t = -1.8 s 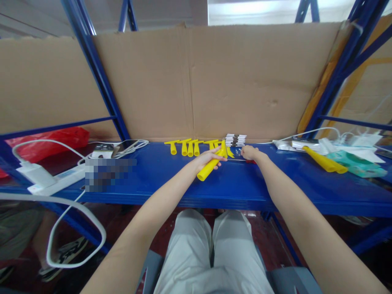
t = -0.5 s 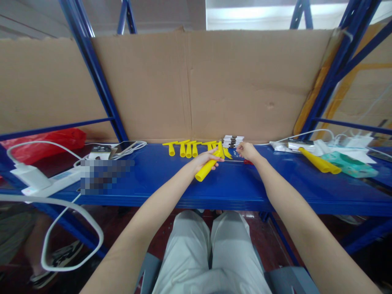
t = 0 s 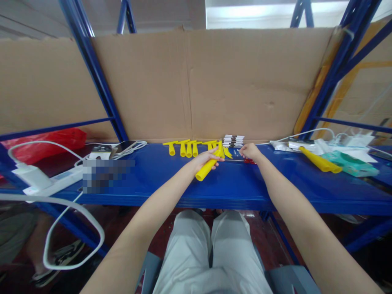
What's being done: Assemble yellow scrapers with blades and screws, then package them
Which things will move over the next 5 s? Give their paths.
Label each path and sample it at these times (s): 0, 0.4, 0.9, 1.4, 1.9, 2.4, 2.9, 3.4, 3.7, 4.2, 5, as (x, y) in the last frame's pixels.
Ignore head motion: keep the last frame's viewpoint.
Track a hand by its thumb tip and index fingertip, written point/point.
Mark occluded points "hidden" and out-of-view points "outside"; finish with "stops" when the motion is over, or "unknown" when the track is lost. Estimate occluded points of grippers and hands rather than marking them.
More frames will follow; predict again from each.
right hand: (239, 151)/(239, 153) (240, 152)/(238, 151) (232, 146)/(233, 146) (222, 144)/(227, 146) (221, 145)/(226, 147) (222, 149)/(224, 146) (224, 148)/(226, 148) (224, 143)/(224, 146) (223, 142)/(221, 147) (223, 143)/(223, 147) (221, 145)/(223, 148)

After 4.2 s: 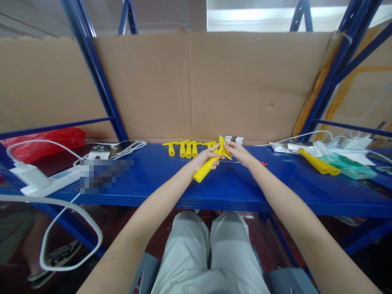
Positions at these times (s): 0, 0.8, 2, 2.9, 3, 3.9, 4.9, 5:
yellow plastic scraper: (208, 164) (207, 165) (201, 159) stops
red-handled screwdriver: (238, 163) (238, 163) (240, 162) (241, 161) (242, 160) (246, 151) stops
left hand: (220, 156)/(222, 143) (219, 156)/(220, 144) (209, 149)/(209, 138) (210, 151)/(209, 140) (210, 151)/(207, 140) (211, 154)/(210, 143) stops
right hand: (223, 144)/(222, 149) (221, 146)/(223, 149) (243, 156)/(244, 157) (246, 164)/(245, 164) (247, 162)/(246, 162) (251, 154)/(250, 153) stops

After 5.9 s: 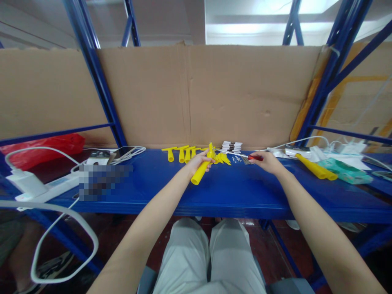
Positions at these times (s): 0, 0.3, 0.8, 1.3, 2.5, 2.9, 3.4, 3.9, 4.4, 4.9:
yellow plastic scraper: (203, 167) (202, 168) (197, 167) (195, 169) stops
red-handled screwdriver: (244, 156) (244, 156) (241, 155) (236, 159) stops
left hand: (211, 161)/(210, 149) (210, 161)/(207, 149) (206, 160)/(204, 147) (203, 163)/(202, 151) stops
right hand: (249, 160)/(248, 159) (249, 159)/(248, 158) (246, 160)/(245, 158) (241, 163)/(243, 163) stops

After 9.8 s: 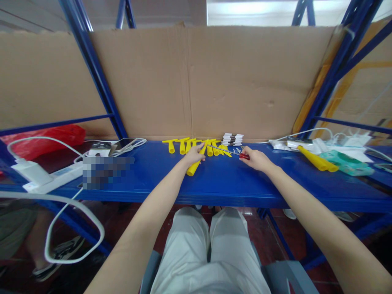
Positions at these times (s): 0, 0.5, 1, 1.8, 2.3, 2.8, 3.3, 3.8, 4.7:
yellow plastic scraper: (197, 163) (197, 162) (197, 162) (197, 163) (197, 162) (196, 161) (198, 161) (205, 159) (206, 159)
left hand: (204, 158)/(204, 142) (204, 158)/(204, 142) (204, 158)/(204, 142) (204, 158)/(203, 142) (204, 158)/(203, 142) (202, 153)/(199, 140) (204, 153)/(203, 142) (210, 153)/(208, 146) (209, 159)/(204, 162)

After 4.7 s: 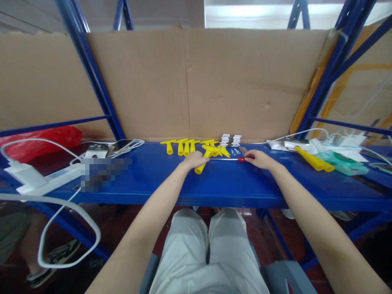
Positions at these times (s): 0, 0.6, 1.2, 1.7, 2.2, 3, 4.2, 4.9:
left hand: (208, 159)/(203, 163) (208, 155)/(205, 159) (202, 151)/(202, 153) (203, 152)/(203, 154) (201, 151)/(202, 153) (201, 150)/(203, 152) (207, 152)/(208, 154) (207, 152)/(208, 155)
right hand: (245, 158)/(243, 158) (245, 158)/(243, 158) (246, 156)/(244, 157) (249, 157)/(246, 156) (256, 151)/(253, 150) (254, 151)/(251, 151) (231, 138)/(233, 134) (234, 138)/(235, 137)

